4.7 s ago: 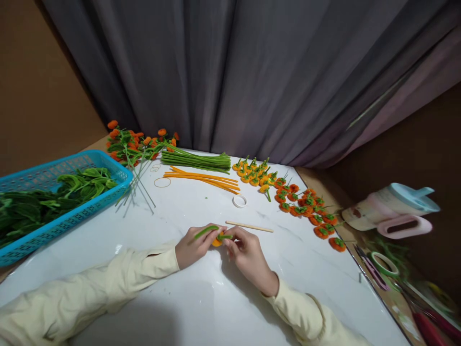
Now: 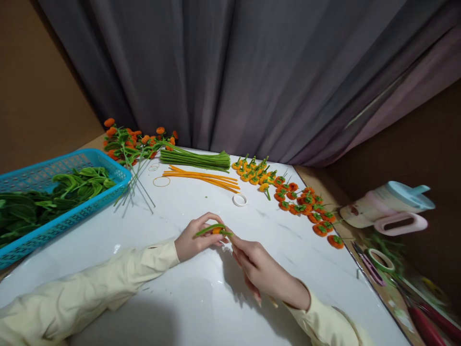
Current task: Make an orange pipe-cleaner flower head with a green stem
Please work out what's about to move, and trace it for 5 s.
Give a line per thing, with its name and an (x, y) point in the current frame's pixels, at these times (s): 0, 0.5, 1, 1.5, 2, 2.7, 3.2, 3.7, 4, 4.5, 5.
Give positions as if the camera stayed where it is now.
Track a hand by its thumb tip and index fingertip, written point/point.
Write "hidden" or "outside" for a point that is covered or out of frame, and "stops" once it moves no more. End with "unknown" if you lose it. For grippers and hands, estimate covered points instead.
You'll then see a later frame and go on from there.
orange pipe-cleaner flower with green stem: (218, 230) (221, 233) (221, 228) (220, 225) (221, 233) (223, 232) (225, 234) (226, 237) (226, 235) (229, 231) (230, 232)
thin wooden stick: (272, 301) (256, 266) (245, 244) (237, 228) hidden hidden hidden (239, 226) stops
left hand: (224, 236)/(222, 226) (222, 223)/(218, 220) (223, 225)/(222, 217) (219, 221)/(226, 216) (220, 229)/(231, 224) (223, 229)/(229, 221) (225, 233)/(223, 234) (222, 239)/(228, 237) (221, 237)/(227, 232) (223, 229)/(218, 238) (228, 233)/(232, 225)
right hand: (235, 254)/(222, 252) (249, 264)/(219, 236) (244, 257)/(221, 224) (256, 239)/(240, 224) (237, 241)/(227, 232) (234, 240)/(231, 236) (235, 246)/(230, 242) (238, 243)/(232, 250) (229, 239)/(230, 250) (233, 235)/(233, 244) (232, 240)/(231, 250)

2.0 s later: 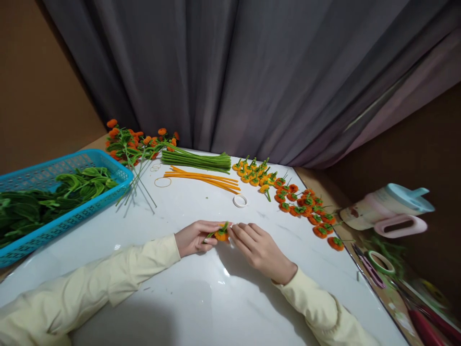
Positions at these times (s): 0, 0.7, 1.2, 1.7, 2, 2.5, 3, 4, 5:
orange pipe-cleaner flower with green stem: (222, 234) (224, 232) (226, 234) (227, 238) (227, 236) (230, 231) (231, 232) (229, 242) (230, 251)
left hand: (221, 229)/(231, 224) (224, 229)/(230, 222) (226, 233)/(224, 234) (223, 240)/(229, 238) (222, 238)/(228, 233) (224, 230)/(219, 239) (229, 234)/(232, 225) (230, 237)/(232, 235) (229, 256)/(235, 246)
right hand: (237, 242)/(227, 233) (234, 240)/(231, 237) (236, 246)/(231, 243) (238, 244)/(233, 251) (229, 240)/(231, 250) (234, 235)/(233, 245) (233, 241)/(232, 251) (230, 247)/(235, 253) (238, 235)/(238, 235)

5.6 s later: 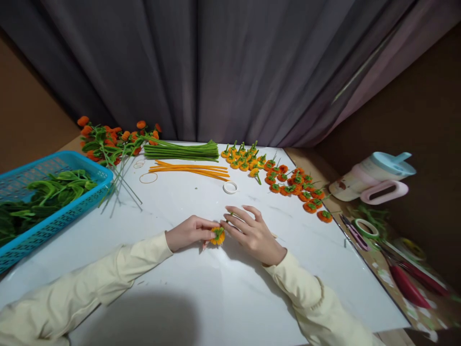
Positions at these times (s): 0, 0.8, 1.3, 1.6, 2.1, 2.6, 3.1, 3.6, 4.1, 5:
orange pipe-cleaner flower with green stem: (217, 235) (214, 224) (213, 229) (212, 232) (215, 226) stops
thin wooden stick: (274, 236) (235, 210) (219, 219) (236, 219) (264, 219) hidden hidden hidden (240, 273) (252, 281)
left hand: (219, 237)/(224, 233) (214, 221)/(213, 220) (214, 224)/(211, 222) (213, 227)/(210, 223) (216, 224)/(210, 222) (215, 229)/(213, 225) (212, 229)/(212, 227) (208, 230)/(214, 224) (214, 235)/(214, 216) (210, 228)/(214, 223)
right hand: (233, 227)/(221, 226) (247, 215)/(239, 214) (230, 218)/(229, 221) (229, 218)/(224, 223) (234, 227)/(228, 225) (242, 234)/(222, 225) (242, 237)/(221, 224) (223, 232)/(213, 221) (215, 225)/(211, 222) (220, 234)/(211, 226)

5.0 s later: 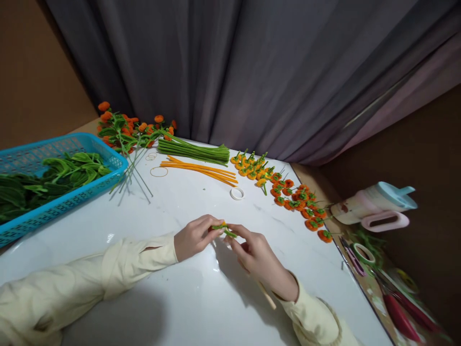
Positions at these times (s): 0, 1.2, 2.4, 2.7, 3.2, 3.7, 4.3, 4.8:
orange pipe-cleaner flower with green stem: (223, 229) (217, 215) (223, 220) (224, 222) (225, 225) (227, 232) (224, 224) (222, 218)
thin wooden stick: (264, 291) (237, 222) hidden hidden hidden hidden hidden (271, 234)
left hand: (219, 232)/(224, 227) (217, 215)/(214, 218) (219, 222)/(227, 218) (220, 226)/(230, 222) (220, 228)/(230, 224) (222, 231)/(233, 225) (221, 225)/(226, 223) (220, 216)/(223, 216)
right hand: (230, 239)/(221, 230) (234, 223)/(232, 220) (231, 227)/(224, 222) (232, 233)/(222, 227) (229, 233)/(224, 233) (229, 238)/(226, 240) (227, 232)/(225, 233) (234, 221)/(230, 221)

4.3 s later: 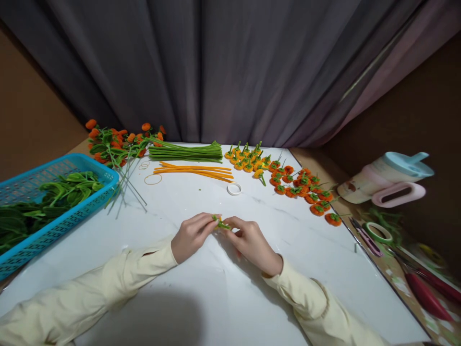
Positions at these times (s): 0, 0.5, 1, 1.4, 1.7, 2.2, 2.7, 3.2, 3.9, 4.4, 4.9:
orange pipe-cleaner flower with green stem: (219, 222) (216, 216) (221, 223) (222, 224) (221, 226) (219, 229) (218, 228) (220, 229) stops
thin wooden stick: hidden (267, 226) (255, 223) stops
left hand: (215, 223)/(221, 221) (213, 215)/(218, 214) (215, 221)/(223, 219) (216, 225)/(225, 219) (215, 225)/(224, 222) (218, 224)/(225, 223) (218, 224)/(225, 224) (214, 231)/(225, 226) stops
right hand: (223, 230)/(221, 231) (231, 217)/(227, 218) (223, 227)/(223, 233) (225, 228)/(226, 235) (224, 227)/(224, 235) (226, 228)/(224, 229) (223, 231)/(220, 229) (222, 230)/(223, 234) (226, 229)/(222, 237) (222, 230)/(225, 242) (221, 226)/(226, 237)

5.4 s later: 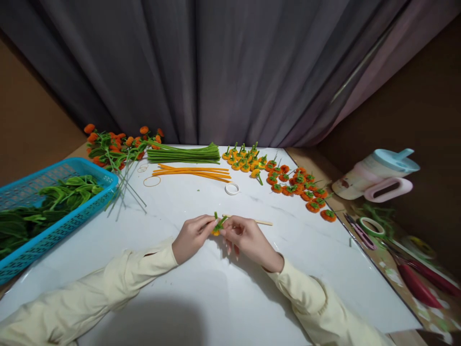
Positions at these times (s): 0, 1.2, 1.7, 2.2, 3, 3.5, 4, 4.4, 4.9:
thin wooden stick: (258, 222) (258, 222) (258, 222) (258, 222) (258, 222) (258, 222) (258, 222) (258, 222) (231, 215)
left hand: (216, 222)/(219, 226) (213, 229)/(225, 223) (214, 231)/(225, 226) (221, 219)/(225, 217) (222, 229)/(223, 223) (221, 226)/(220, 222) (222, 225)/(217, 224) (222, 227)/(216, 225) (220, 225)/(217, 220)
right hand: (220, 229)/(223, 234) (227, 225)/(228, 233) (229, 231)/(229, 238) (228, 220)/(224, 223) (237, 219)/(227, 222) (232, 221)/(231, 227) (235, 223)/(222, 224) (228, 225)/(220, 229) (249, 221)/(242, 222)

